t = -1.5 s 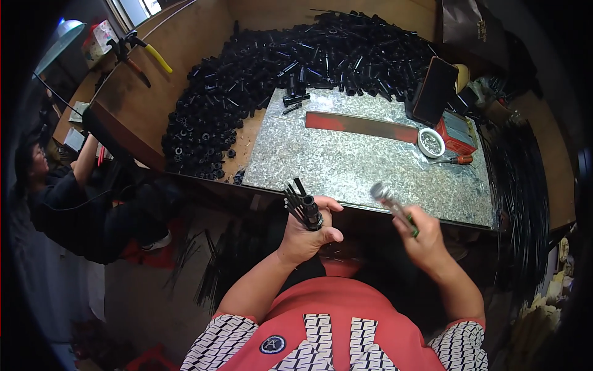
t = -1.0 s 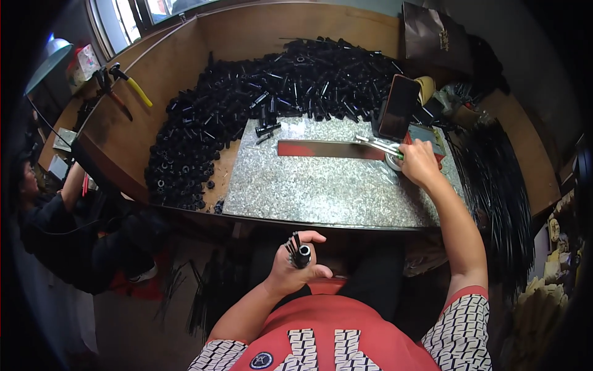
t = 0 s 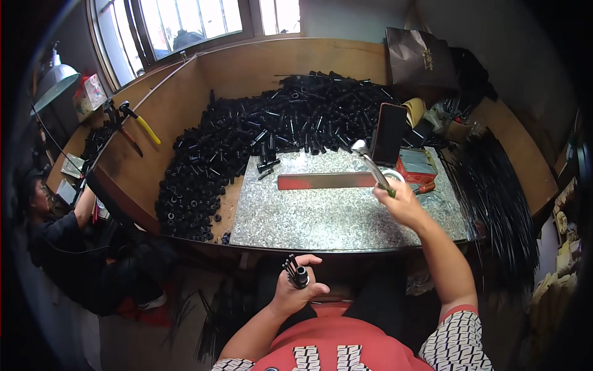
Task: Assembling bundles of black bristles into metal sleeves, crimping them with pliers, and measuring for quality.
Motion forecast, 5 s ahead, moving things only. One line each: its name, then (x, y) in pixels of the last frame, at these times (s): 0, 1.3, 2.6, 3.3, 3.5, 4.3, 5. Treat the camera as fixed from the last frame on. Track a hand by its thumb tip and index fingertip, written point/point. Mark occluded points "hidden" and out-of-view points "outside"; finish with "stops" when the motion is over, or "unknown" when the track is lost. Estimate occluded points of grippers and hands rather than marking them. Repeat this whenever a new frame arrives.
green-handled pincer pliers: (373, 169) (352, 263) (330, 274) (330, 277) (330, 277) (327, 286) (378, 223)
bundle of thin black ribs with sleeve: (296, 273) (308, 266) (276, 264) (282, 263) (281, 264) (275, 274) (250, 263)
left hand: (328, 288)/(318, 261) (331, 289)/(318, 250) (308, 292)/(306, 265) (319, 285)/(306, 267) (318, 287)/(307, 269) (313, 290)/(309, 279) (184, 249)/(221, 237)
right hand: (376, 192)/(379, 195) (323, 279)/(318, 270) (356, 281)/(334, 258) (357, 291)/(337, 262) (356, 289)/(339, 261) (359, 293)/(338, 274) (345, 317)/(332, 289)

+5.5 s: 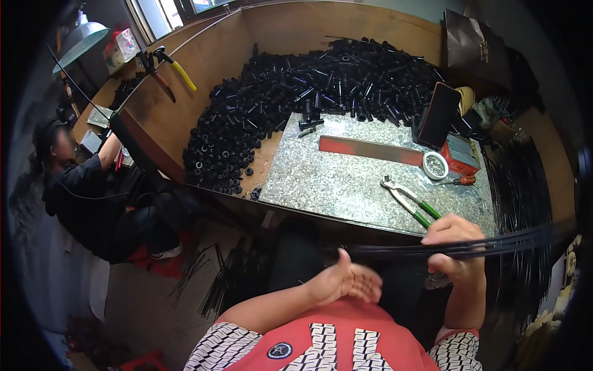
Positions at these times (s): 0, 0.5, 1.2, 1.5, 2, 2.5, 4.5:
bundle of thin black ribs with sleeve: (449, 248) (360, 235) (366, 213) (363, 204) (370, 213) (376, 208) (351, 204)
left hand: (342, 247)/(379, 286) (361, 208)/(347, 151) (365, 203)/(361, 190) (368, 178)/(367, 167) (362, 173)/(368, 149) (251, 173)/(256, 170) (330, 161)/(344, 147)
right hand: (424, 261)/(428, 240) (340, 278)/(349, 273) (360, 220)/(364, 221) (364, 209)/(371, 212) (377, 195)/(377, 189) (384, 184)/(390, 177) (350, 179)/(342, 186)

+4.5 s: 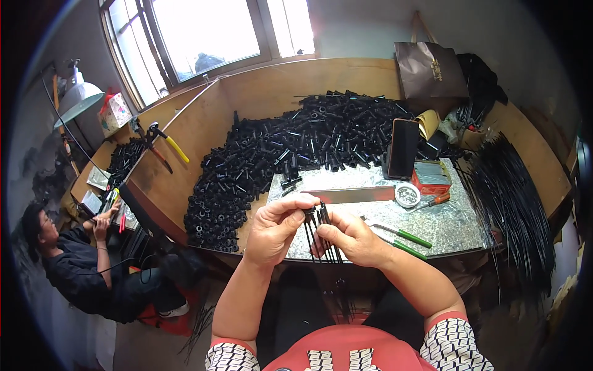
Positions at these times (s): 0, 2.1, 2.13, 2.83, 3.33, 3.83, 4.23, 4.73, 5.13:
green-handled pincer pliers: (394, 236) (394, 236) (394, 236) (394, 236) (396, 232) (387, 221) (373, 240) (360, 258) (355, 282)
bundle of thin black ribs with sleeve: (324, 246) (321, 252) (320, 252) (310, 238) (296, 247) (300, 256) (319, 266) (320, 267) (318, 278)
black plastic notched cap: (308, 208) (308, 223) (307, 224) (309, 233) (296, 244) (299, 253) (317, 263) (317, 266) (316, 277)
left hand: (301, 215)/(309, 202) (317, 233)/(315, 217) (318, 233)/(316, 217) (321, 229)/(312, 225) (309, 240)/(301, 227) (314, 250)/(309, 251) (347, 271)/(321, 253) (349, 266)/(326, 255) (339, 299)/(332, 269)
right hand: (321, 226)/(316, 233) (314, 240)/(323, 242) (314, 241)/(323, 242) (314, 246)/(323, 245) (388, 249)/(400, 240) (378, 249)/(395, 244) (395, 238)/(399, 227) (386, 257)/(392, 247) (378, 297)/(386, 284)

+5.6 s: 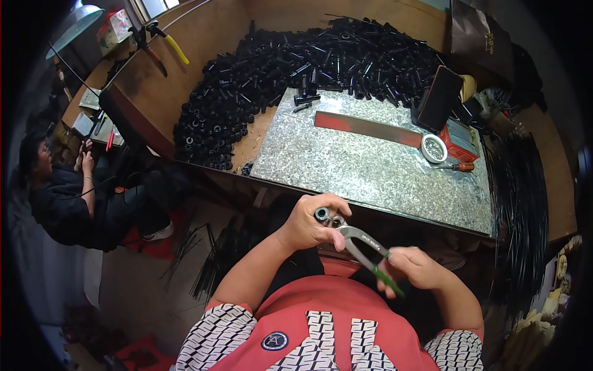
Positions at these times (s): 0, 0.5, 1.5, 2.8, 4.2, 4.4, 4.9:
green-handled pincer pliers: (365, 250) (369, 234) (428, 139) (429, 149) (402, 252) (412, 242) (385, 240)
bundle of thin black ribs with sleeve: (323, 217) (334, 221) (328, 235) (327, 231) hidden hidden (338, 247)
black plastic notched cap: (322, 214) (332, 219) (327, 234) (327, 230) hidden (324, 244) (338, 246)
left hand: (344, 251)/(343, 218) (356, 255)/(351, 218) (360, 263)/(347, 210) (361, 256)/(337, 201) (353, 271)/(339, 207) (343, 270)/(331, 213) (362, 280)/(351, 212)
right hand: (388, 264)/(383, 267) (403, 252)/(388, 223) (440, 157)/(442, 156) (407, 180)/(405, 177) (345, 256)/(346, 237) (347, 254)/(344, 241) (350, 251)/(352, 242)

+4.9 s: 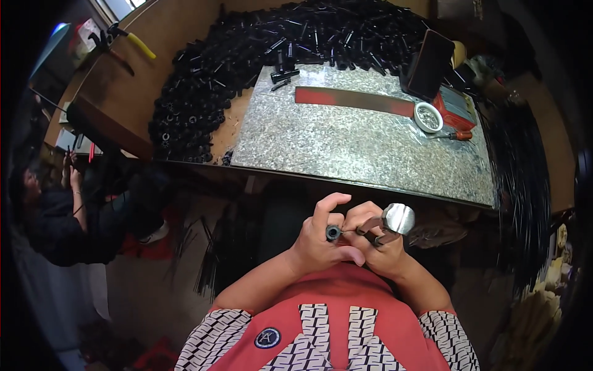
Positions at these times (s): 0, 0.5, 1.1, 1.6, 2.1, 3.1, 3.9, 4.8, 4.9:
green-handled pincer pliers: (385, 225) (401, 193) (375, 184) (334, 215) (380, 209) (340, 212) (347, 229) (354, 232) (352, 236)
bundle of thin black ribs with sleeve: (334, 234) (330, 234) (318, 242) (311, 234) (324, 236) (313, 234) (296, 220) (297, 218) (303, 222)
black plastic notched cap: (333, 233) (329, 235) (316, 242) (311, 233) (323, 236) (312, 234) (295, 219) (296, 217) (302, 221)
left hand: (363, 268)/(344, 194) (361, 264)/(340, 201) (343, 268)/(330, 210) (335, 261)/(315, 198) (348, 266)/(330, 200) (346, 267)/(323, 196) (336, 247)/(309, 188) (339, 249)/(310, 186) (342, 253)/(316, 189)
right hand: (347, 236)/(348, 226) (354, 223)/(351, 223) (339, 219)/(341, 212) (329, 237)/(328, 224) (336, 237)/(338, 233) (324, 238)/(332, 227) (379, 237)/(368, 207) (392, 244)/(373, 216) (392, 246)/(376, 220)

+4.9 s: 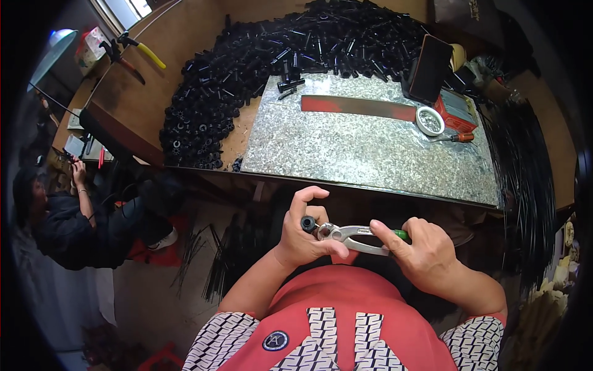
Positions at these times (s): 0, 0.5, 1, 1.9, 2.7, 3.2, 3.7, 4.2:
green-handled pincer pliers: (358, 237) (361, 237) (361, 238) (400, 189) (400, 147) (401, 149) stops
bundle of thin black ribs with sleeve: (309, 224) (306, 224) (311, 225) (175, 216) (215, 267) (212, 273) (229, 268) hidden
black plastic notched cap: (309, 224) (305, 223) (310, 224) (107, 210) (203, 261) (203, 273) (227, 270) hidden
left hand: (348, 254)/(322, 193) (346, 244)/(327, 192) (342, 236)/(331, 198) (114, 211)/(97, 162) (213, 256)/(213, 252) (208, 273)/(207, 269) (231, 271)/(227, 266) (215, 254)/(211, 252)
right hand: (396, 247)/(380, 221) (396, 249)/(378, 222) (398, 248)/(377, 221) (409, 215)/(404, 170) (399, 171)/(396, 140) unknown

